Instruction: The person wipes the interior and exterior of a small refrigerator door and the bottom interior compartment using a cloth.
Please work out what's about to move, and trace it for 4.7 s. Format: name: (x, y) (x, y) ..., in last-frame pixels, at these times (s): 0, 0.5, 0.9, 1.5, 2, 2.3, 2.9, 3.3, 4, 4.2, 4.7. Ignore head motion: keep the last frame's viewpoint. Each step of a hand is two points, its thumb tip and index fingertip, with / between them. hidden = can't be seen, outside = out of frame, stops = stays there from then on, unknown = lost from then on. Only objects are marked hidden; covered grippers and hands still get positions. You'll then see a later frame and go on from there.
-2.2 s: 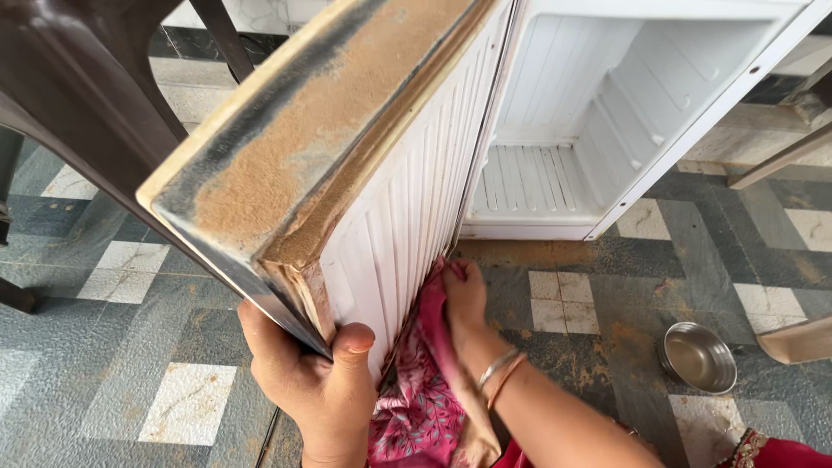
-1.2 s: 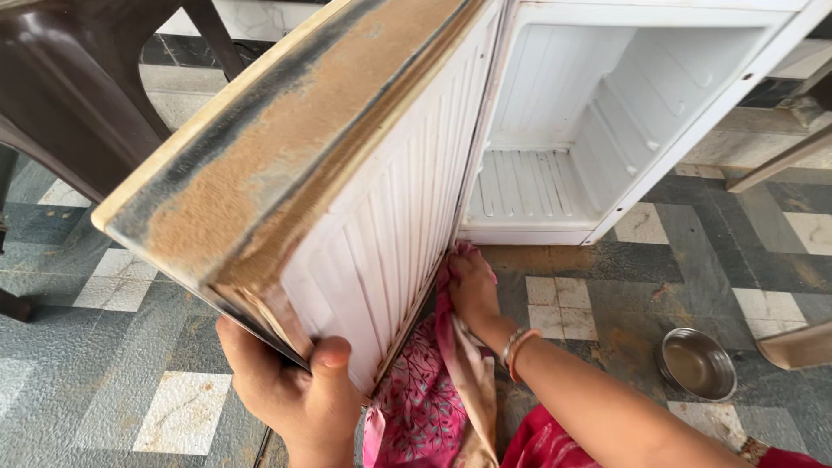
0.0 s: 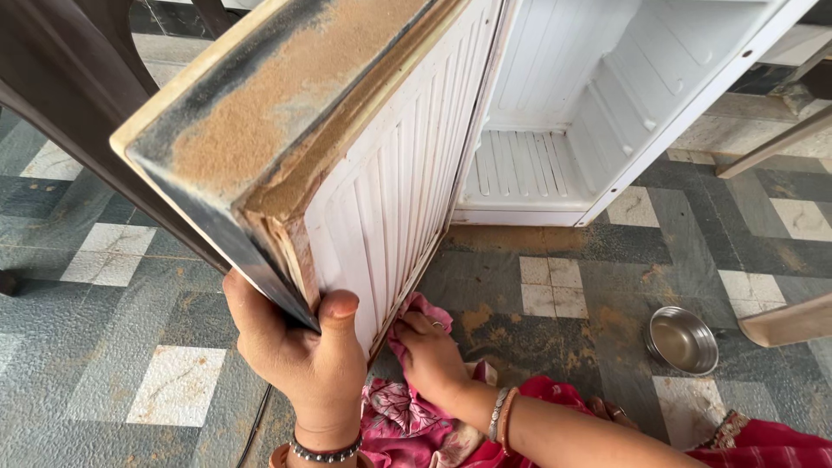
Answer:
pink patterned cloth: (413, 403) (447, 417) (425, 376) (381, 427) (415, 383) (388, 390) (403, 289) (409, 279) (401, 161) (432, 186) (447, 193)
small refrigerator door: (364, 169) (356, 189) (366, 162) (368, 170) (360, 157) (367, 152) (366, 141) (376, 155) (350, 174) (346, 179) (366, 174)
left hand: (351, 291)/(269, 256) (340, 296)/(260, 255) (345, 293)/(266, 257) (344, 286)/(262, 251) (346, 289)/(256, 243) (343, 285)/(258, 249) (350, 284)/(264, 243) (354, 290)/(268, 245) (366, 288)/(287, 232) (367, 287)/(291, 237) (392, 281)/(308, 235)
right hand: (399, 345)/(393, 330) (395, 443)/(386, 432) (443, 256)/(437, 249) (378, 366)/(380, 353) (432, 260)/(429, 257) (388, 368)/(391, 347) (411, 272)/(418, 232) (417, 239)/(418, 209) (401, 101)/(357, 63) (435, 71)/(401, 61) (319, 17)/(327, 14)

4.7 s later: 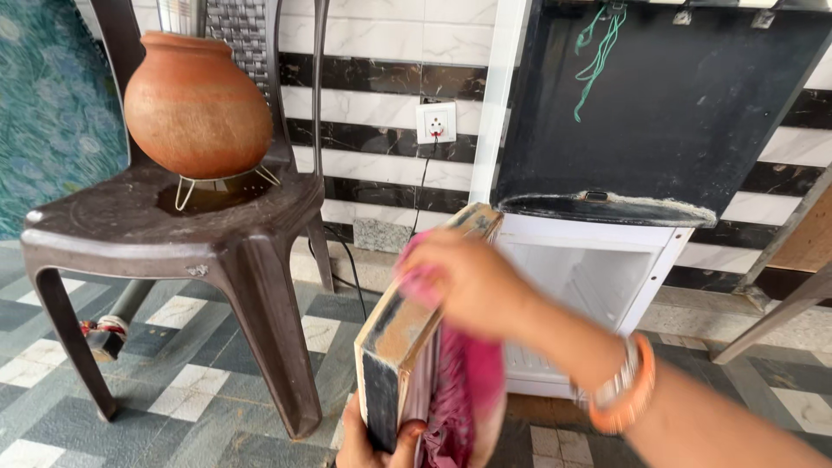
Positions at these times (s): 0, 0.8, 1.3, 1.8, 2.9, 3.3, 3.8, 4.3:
pink patterned cloth: (458, 364) (450, 369) (470, 335) (443, 371) outside outside outside outside
small refrigerator door: (410, 344) (410, 346) (417, 335) (400, 345) (431, 359) stops
left hand: (422, 426)/(366, 385) (420, 424)/(365, 388) (421, 428)/(361, 385) (415, 414)/(360, 383) (286, 419)/(258, 417) outside outside outside
right hand: (406, 285)/(407, 280) (413, 278)/(414, 281) (449, 225)/(444, 220) (408, 257)/(413, 251) (502, 465)/(499, 438) (549, 461)/(525, 454) outside outside

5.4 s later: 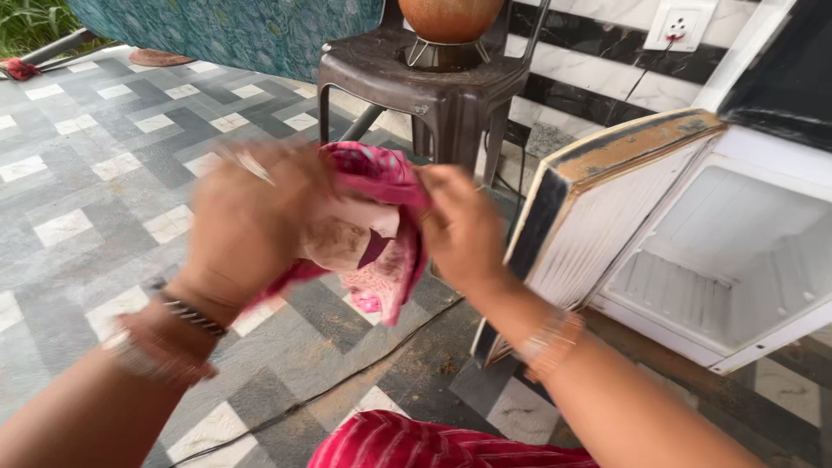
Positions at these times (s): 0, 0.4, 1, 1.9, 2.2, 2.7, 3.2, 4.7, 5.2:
pink patterned cloth: (364, 227) (389, 298) (475, 314) (613, 392) (734, 417) outside outside outside outside
left hand: (316, 207)/(319, 211) (341, 205)/(341, 207) (441, 308)/(425, 280) (539, 345)/(530, 311) (703, 392)/(669, 324) (817, 394)/outside outside outside outside
right hand: (413, 212)/(399, 189) (429, 252)/(430, 241) (538, 293)/(521, 250) (719, 359)/(693, 360) outside/(815, 363) outside outside outside outside

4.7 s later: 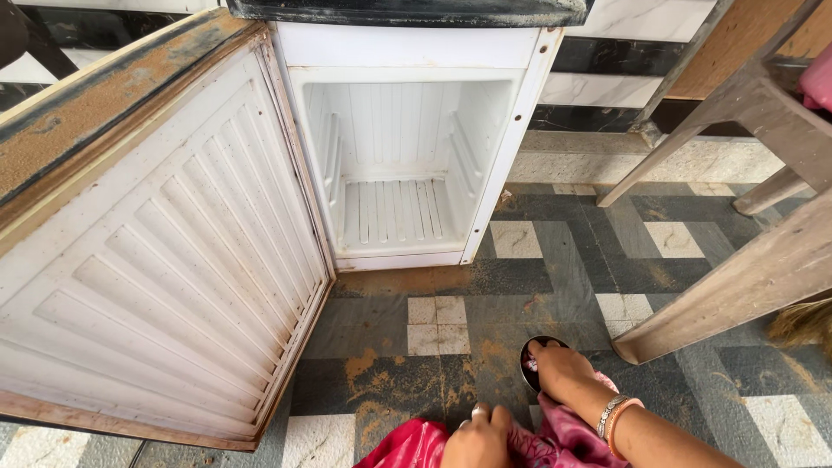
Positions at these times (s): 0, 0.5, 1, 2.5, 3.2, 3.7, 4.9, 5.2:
pink patterned cloth: (566, 436) (563, 446) (558, 432) (569, 429) (569, 434) (569, 437) (608, 385) (518, 298)
left hand: (494, 433)/(490, 430) (483, 430)/(479, 424) (522, 436)/(494, 451) (454, 322)/(436, 317) (439, 321)/(420, 317) (431, 318)/(413, 313) (367, 226)/(349, 202) (296, 132)/(272, 107)
right hand: (544, 386)/(533, 351) (531, 373)/(537, 354) (537, 380)/(530, 354) (557, 362)/(549, 347) (565, 377)/(549, 358) (570, 377)/(561, 360) (628, 302)/(639, 277) (515, 187)/(526, 156)

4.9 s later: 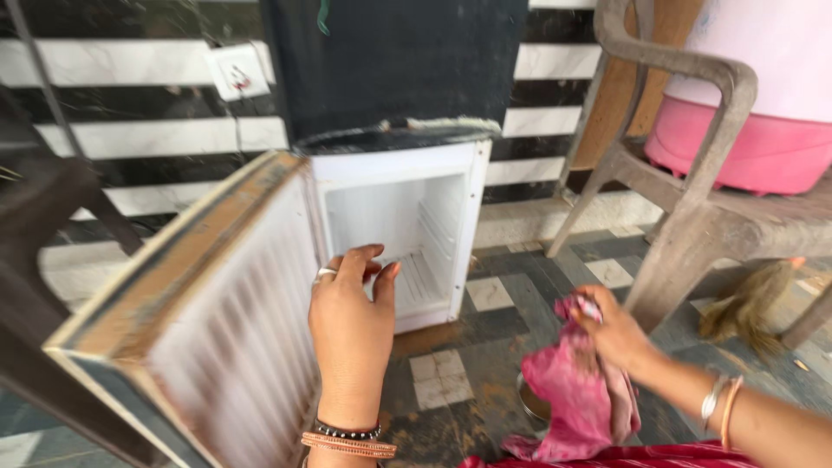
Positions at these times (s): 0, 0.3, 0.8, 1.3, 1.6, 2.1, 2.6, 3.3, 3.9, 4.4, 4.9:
pink patterned cloth: (576, 383) (494, 318) (408, 246) (364, 239) (368, 248) (353, 251) (384, 247) (356, 314) (357, 315) (371, 330) (374, 322)
left hand: (393, 267)/(379, 254) (356, 214)/(339, 203) (323, 178)/(273, 162) (315, 194)/(277, 187) (313, 187)/(279, 185) (309, 191)/(277, 190) (310, 188)/(279, 192) (309, 189)/(275, 191) (311, 188)/(272, 191) (321, 187)/(273, 193) (320, 181)/(281, 173)
right hand: (574, 314)/(578, 294) (477, 239)/(480, 217) (458, 193)/(468, 179) (371, 204)/(363, 192) (411, 187)/(410, 174) (349, 203)/(357, 183) (431, 184)/(443, 171) (349, 251)/(338, 228) (349, 269)/(347, 266) (342, 235)/(341, 230) (343, 231)/(343, 225)

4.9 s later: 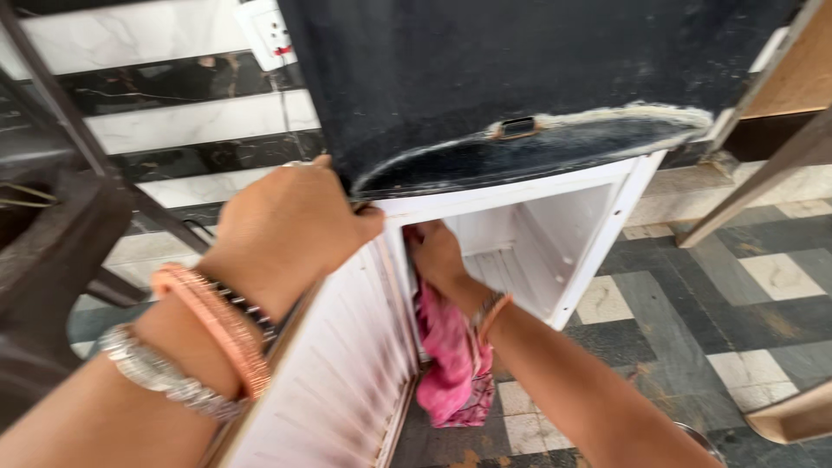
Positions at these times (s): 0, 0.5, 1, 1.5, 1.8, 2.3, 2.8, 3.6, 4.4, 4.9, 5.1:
pink patterned cloth: (450, 351) (443, 356) (444, 348) (433, 379) (447, 365) (452, 386) (457, 357) (427, 378) (445, 403) (452, 372) (449, 376)
left hand: (377, 209)/(321, 194) (372, 214)/(319, 184) (374, 213)/(319, 190) (374, 213)/(315, 201) (373, 211)/(316, 205) (376, 211)/(311, 201) (381, 209)/(309, 202) (380, 211)/(306, 205) (374, 218)/(293, 220) stops
right hand: (410, 232)/(410, 223) (411, 257)/(409, 249) (407, 218)/(405, 207) (418, 301)/(416, 293) (412, 241)/(410, 238) (422, 308)/(417, 304) (417, 248)/(417, 241) (424, 309)/(423, 300) (422, 335)/(416, 329) (419, 269)/(413, 264) (420, 284)/(409, 272)

